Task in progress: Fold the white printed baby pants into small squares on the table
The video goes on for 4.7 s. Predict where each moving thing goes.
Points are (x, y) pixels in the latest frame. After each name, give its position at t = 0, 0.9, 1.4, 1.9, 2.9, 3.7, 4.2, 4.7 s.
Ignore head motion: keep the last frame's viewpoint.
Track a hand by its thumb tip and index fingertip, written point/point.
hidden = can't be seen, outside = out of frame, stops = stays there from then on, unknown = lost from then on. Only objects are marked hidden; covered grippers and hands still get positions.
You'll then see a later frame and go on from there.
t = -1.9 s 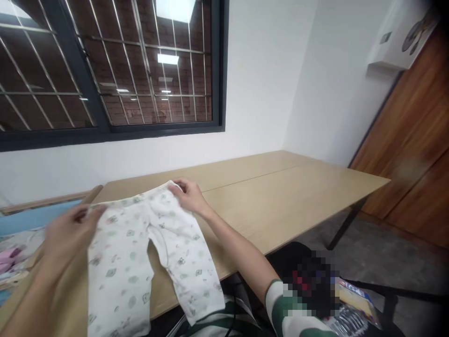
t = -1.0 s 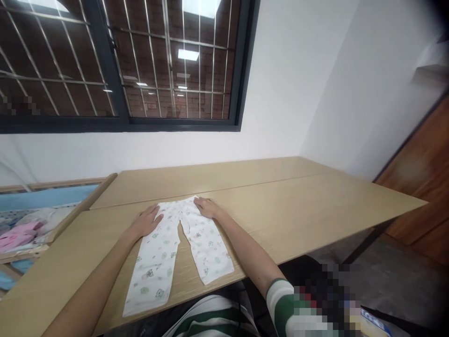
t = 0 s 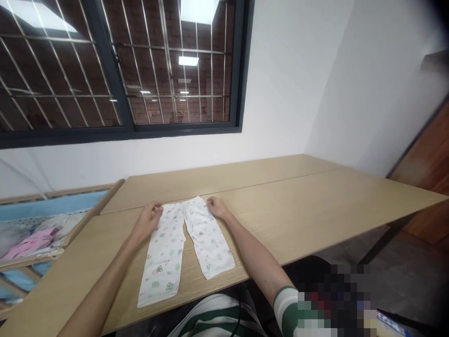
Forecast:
white printed baby pants: (181, 240) (180, 239) (179, 239) (163, 243) (160, 259) (161, 250) (180, 243) (183, 239)
left hand: (162, 206)/(163, 205) (228, 260)/(227, 267) (220, 257)/(217, 272) (164, 273)/(172, 292) (160, 306)/(155, 285) (177, 308)/(169, 290) (199, 299)/(192, 277) (184, 290)/(188, 275)
right hand: (209, 202)/(207, 200) (205, 203)/(206, 202) (198, 196)/(200, 197) unknown

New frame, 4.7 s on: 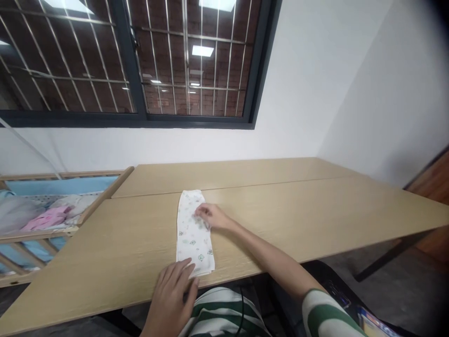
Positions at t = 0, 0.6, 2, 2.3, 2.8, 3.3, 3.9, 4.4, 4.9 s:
white printed baby pants: (194, 231) (195, 242) (195, 212) (194, 216) (194, 224) (196, 220) (194, 210) (193, 208) (194, 206)
left hand: (194, 280)/(197, 266) (178, 296)/(196, 294) (206, 250)/(195, 240) (203, 251)/(194, 242) (200, 250)/(193, 236) (185, 236)/(185, 240) (187, 225)/(189, 220) (183, 210)/(179, 213) (195, 212)/(189, 195)
right hand: (199, 212)/(195, 213) (216, 283)/(201, 287) (179, 236)/(169, 221) (182, 239)/(172, 231) (187, 215)/(181, 205) (197, 205)/(194, 203) (202, 212)/(198, 211) (202, 203)/(206, 196) (191, 213)/(189, 199)

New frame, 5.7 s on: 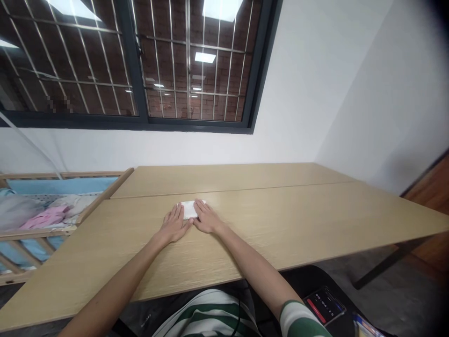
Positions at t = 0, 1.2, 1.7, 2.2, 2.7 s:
left hand: (192, 219)/(183, 205) (185, 208)/(182, 206) (187, 218)/(186, 217) (206, 242)/(207, 224) (210, 250)/(209, 224)
right hand: (192, 219)/(194, 203) (202, 203)/(208, 194) (199, 209)/(201, 204) (190, 217)/(182, 207) (186, 218)/(180, 212)

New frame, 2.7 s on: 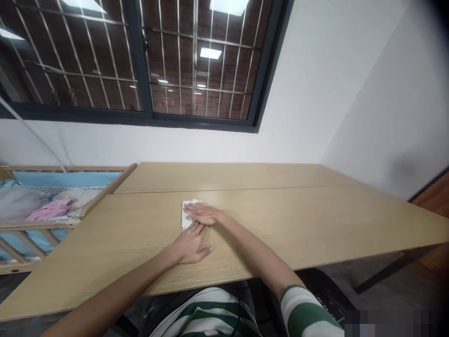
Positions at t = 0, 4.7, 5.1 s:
white printed baby pants: (189, 215) (165, 225) (186, 241)
left hand: (212, 248)/(212, 223) (121, 175)/(115, 167) (178, 201)/(177, 197)
right hand: (188, 216)/(182, 209) (201, 170)/(201, 165) (212, 197)/(209, 195)

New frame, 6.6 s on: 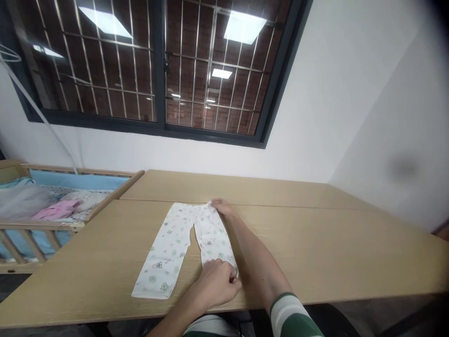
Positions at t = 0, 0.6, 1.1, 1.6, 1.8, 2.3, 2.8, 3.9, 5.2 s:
white printed baby pants: (187, 241) (173, 242) (169, 250) (166, 255) (170, 243) (167, 249) (178, 247) (196, 251) (200, 237)
left hand: (232, 280)/(229, 290) (173, 270)/(173, 291) (144, 279)/(140, 300) (162, 304)/(163, 283) (168, 311)/(163, 285) (166, 315)/(167, 291) (181, 311)/(182, 290) (184, 314)/(193, 302) (196, 242)/(195, 232)
right hand: (209, 204)/(212, 202) (187, 195)/(190, 192) (173, 205)/(174, 200) (142, 241)/(140, 224) (134, 291)/(123, 267) (159, 238)/(157, 224) (178, 214)/(177, 205) (210, 318)/(199, 292) (204, 215)/(201, 209)

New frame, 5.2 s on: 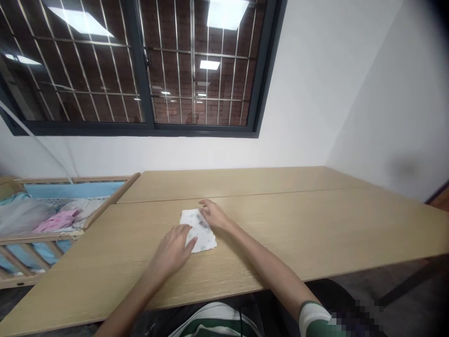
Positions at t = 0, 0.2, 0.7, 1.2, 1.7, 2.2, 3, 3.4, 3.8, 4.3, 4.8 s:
white printed baby pants: (198, 231) (194, 222) (196, 235) (196, 234) (196, 223) (194, 217) stops
left hand: (194, 237)/(193, 227) (206, 266)/(198, 251) (205, 266)/(199, 247) (182, 254)/(191, 250) (184, 226)/(185, 228) (186, 219)/(181, 223) (198, 218)/(191, 204) (196, 222)/(189, 210) (198, 227)/(191, 211) (192, 224)/(194, 213) (190, 214)/(192, 212)
right hand: (200, 210)/(197, 204) (182, 242)/(174, 228) (187, 230)/(182, 218) (193, 224)/(190, 218) (204, 243)/(197, 228) (200, 215)/(201, 216) (192, 218)/(190, 207) (194, 221)/(194, 208) (196, 225)/(199, 206) (204, 222)/(198, 211) (201, 212)/(203, 207)

